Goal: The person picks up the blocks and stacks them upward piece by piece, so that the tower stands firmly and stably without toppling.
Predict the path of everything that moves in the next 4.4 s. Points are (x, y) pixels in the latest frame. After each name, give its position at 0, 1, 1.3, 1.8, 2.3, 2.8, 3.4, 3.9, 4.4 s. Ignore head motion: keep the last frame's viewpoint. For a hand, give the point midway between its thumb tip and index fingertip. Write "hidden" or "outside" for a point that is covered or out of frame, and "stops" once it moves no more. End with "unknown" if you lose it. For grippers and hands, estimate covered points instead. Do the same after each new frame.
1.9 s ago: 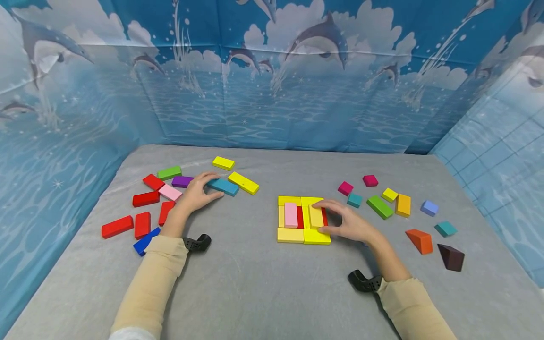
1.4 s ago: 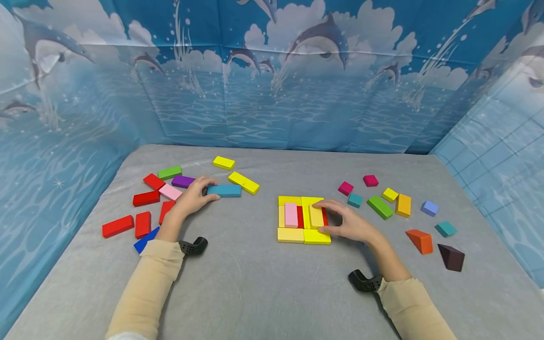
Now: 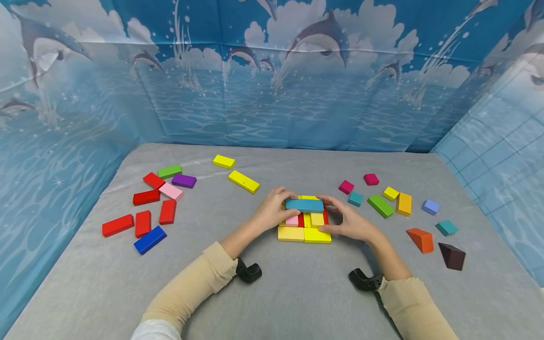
long yellow block: (244, 181) (244, 181) (244, 181) (243, 184) (257, 186) (301, 212) (305, 217) stops
left hand: (307, 205) (301, 207) (270, 180) (248, 183) (261, 187) (303, 212) (309, 218) (305, 212) (299, 214)

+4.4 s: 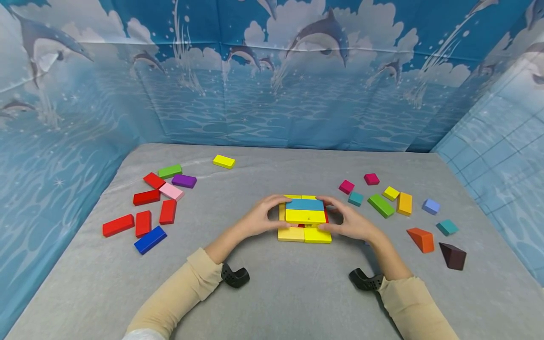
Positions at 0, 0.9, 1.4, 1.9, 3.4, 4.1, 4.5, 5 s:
short yellow block: (224, 161) (224, 161) (226, 164) (247, 172) (312, 209) stops
purple block: (184, 180) (184, 180) (184, 180) (184, 180) (184, 180) (184, 180) (186, 182) (226, 181)
left hand: (300, 213) (247, 165) (243, 166) (262, 174) (316, 211) (214, 181) (200, 180) (239, 186)

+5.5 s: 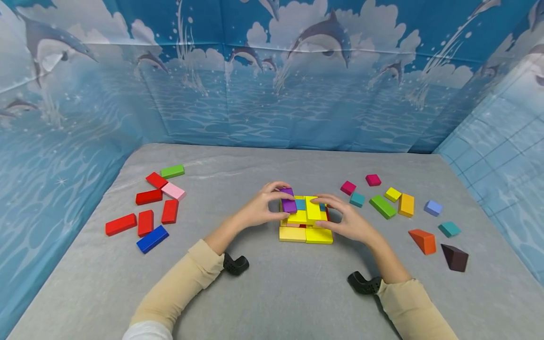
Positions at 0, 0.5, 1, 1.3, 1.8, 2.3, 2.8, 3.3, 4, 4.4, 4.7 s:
purple block: (288, 200) (300, 208) (302, 209) stops
red rectangular block: (170, 212) (170, 212) (170, 212) (170, 212) (170, 212) (170, 212) (182, 211) (245, 194) (307, 197) stops
left hand: (299, 208) (311, 210) (312, 210) (312, 210) (257, 200) (191, 206) (192, 213) (251, 199) (312, 199) stops

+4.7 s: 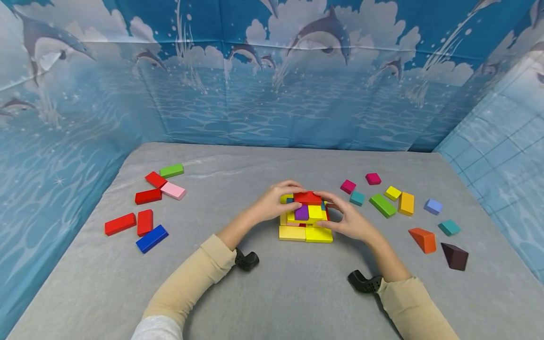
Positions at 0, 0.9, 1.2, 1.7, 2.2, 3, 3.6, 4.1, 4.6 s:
dark blue block: (152, 238) (152, 238) (151, 239) (156, 237) (169, 234) (272, 209) (305, 209) stops
left hand: (311, 199) (185, 223) (170, 235) (172, 237) (180, 236) (280, 213) (313, 213) stops

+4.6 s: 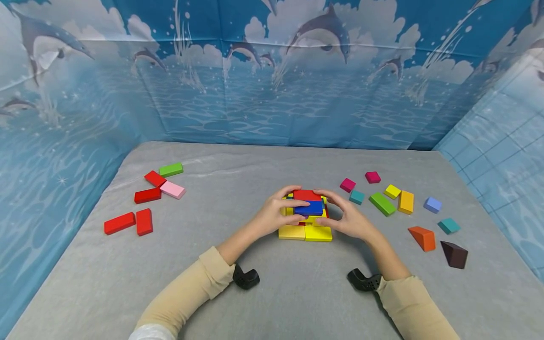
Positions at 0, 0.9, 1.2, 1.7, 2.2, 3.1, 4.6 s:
pink block: (173, 190) (173, 190) (173, 190) (174, 192) (188, 189) (303, 193) (309, 194)
left hand: (314, 212) (244, 185) (197, 186) (182, 193) (196, 191) (310, 194) (194, 175)

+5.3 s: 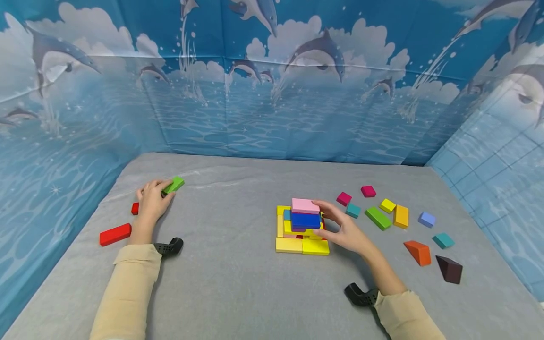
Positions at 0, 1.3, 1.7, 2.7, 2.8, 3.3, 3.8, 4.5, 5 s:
green block: (173, 186) (306, 218) stops
red rectangular block: (154, 188) (154, 188) (154, 188) (154, 188) (154, 188) (156, 190) (173, 186) (281, 190) (305, 197)
left hand: (182, 187) (311, 222) (311, 220) (261, 196) (234, 189) (169, 188) (180, 188) (281, 194) (308, 201)

